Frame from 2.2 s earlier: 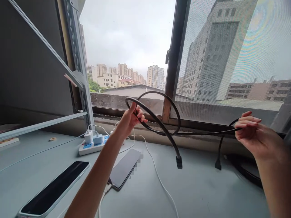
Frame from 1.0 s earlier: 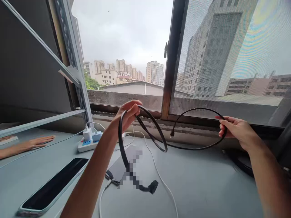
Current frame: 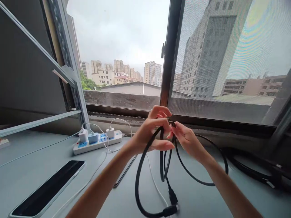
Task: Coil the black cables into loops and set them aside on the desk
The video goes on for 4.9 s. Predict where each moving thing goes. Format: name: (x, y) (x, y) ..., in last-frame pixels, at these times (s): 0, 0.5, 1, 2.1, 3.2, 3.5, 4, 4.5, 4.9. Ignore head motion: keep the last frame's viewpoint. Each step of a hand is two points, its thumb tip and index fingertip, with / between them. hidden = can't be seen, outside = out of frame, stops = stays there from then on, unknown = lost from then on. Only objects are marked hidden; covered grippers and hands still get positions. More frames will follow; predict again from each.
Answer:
black cable: (166, 163) (187, 149) (178, 149) (191, 141) (160, 147) (149, 141) (146, 140) (155, 130) (177, 131)
left hand: (181, 151)/(164, 141) (160, 126)/(164, 107) (172, 118)/(177, 130) (162, 128)/(159, 130) (137, 107)/(139, 110) (142, 105)/(144, 108) (108, 86)/(119, 89) (78, 83)/(87, 90) (121, 85)/(132, 93)
right hand: (170, 128)/(169, 134) (186, 119)/(182, 115) (182, 121)/(177, 118) (201, 113)/(203, 115) (192, 122)/(190, 120) (176, 138)/(180, 142) (172, 148)/(173, 148) (202, 114)/(194, 112) (217, 108)/(205, 104)

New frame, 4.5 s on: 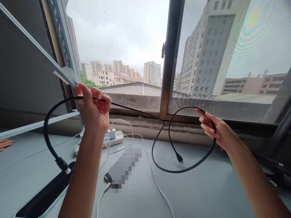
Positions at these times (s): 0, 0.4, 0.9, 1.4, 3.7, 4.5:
black cable: (157, 130) (179, 131) (200, 131) (198, 140) (200, 108) (263, 148)
left hand: (80, 84)/(89, 91) (122, 85)/(133, 93) (156, 125)/(157, 144) (181, 154)/(183, 148) (162, 101)/(136, 115) (247, 80)/(202, 91)
right hand: (204, 113)/(195, 112) (219, 108)/(207, 103) (230, 90)/(221, 73) (205, 81)/(198, 98) (284, 8)/outside (285, 99)/(235, 93)

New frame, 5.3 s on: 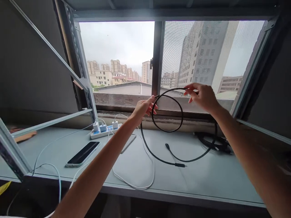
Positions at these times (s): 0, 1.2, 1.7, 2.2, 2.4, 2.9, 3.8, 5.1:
black cable: (175, 124) (153, 96) (162, 87) (156, 113) (154, 115) (156, 116) (156, 110) (156, 112)
left hand: (156, 96)/(156, 106) (157, 112)/(173, 130) (147, 104)/(153, 109) (149, 109)/(150, 109) (147, 107)/(149, 109) (145, 102)/(153, 108) (149, 105)/(149, 106) (158, 115)/(162, 117)
right hand: (186, 90)/(183, 90) (152, 70)/(147, 59) (162, 69)/(158, 55) (161, 101)/(164, 97) (161, 104)/(162, 100) (164, 106)/(166, 103) (164, 102)/(165, 100) (157, 106)/(156, 100)

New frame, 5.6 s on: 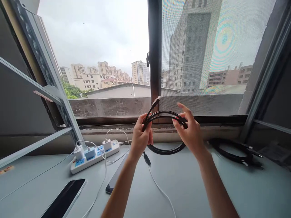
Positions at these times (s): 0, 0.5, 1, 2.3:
black cable: (165, 132) (168, 135) (168, 137) (161, 144)
left hand: (154, 120)/(152, 114) (160, 122)/(157, 112) (154, 117)/(160, 116) (148, 121)/(150, 128)
right hand: (173, 120)/(177, 105) (177, 121)/(172, 111) (176, 119)/(170, 115) (165, 134)/(160, 143)

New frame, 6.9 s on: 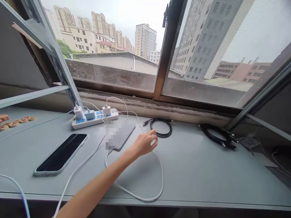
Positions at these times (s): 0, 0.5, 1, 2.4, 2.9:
black cable: (217, 135) (217, 135) (217, 135) (211, 109) (173, 120)
left hand: (156, 140)/(156, 143) (155, 140)/(152, 145) (157, 138)/(154, 143) (153, 143)/(152, 144) (142, 99)/(149, 113)

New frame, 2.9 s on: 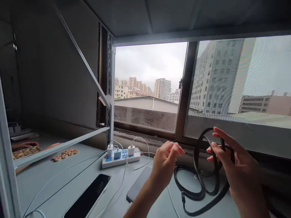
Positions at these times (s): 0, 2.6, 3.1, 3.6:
black cable: (211, 170) (179, 141) (187, 133) (191, 129)
left hand: (177, 144)/(182, 157) (176, 137)/(179, 156) (188, 149)/(186, 138) (166, 133)/(165, 130)
right hand: (211, 142)/(213, 129) (181, 157)/(175, 142) (200, 147)/(199, 132) (216, 137)/(214, 134)

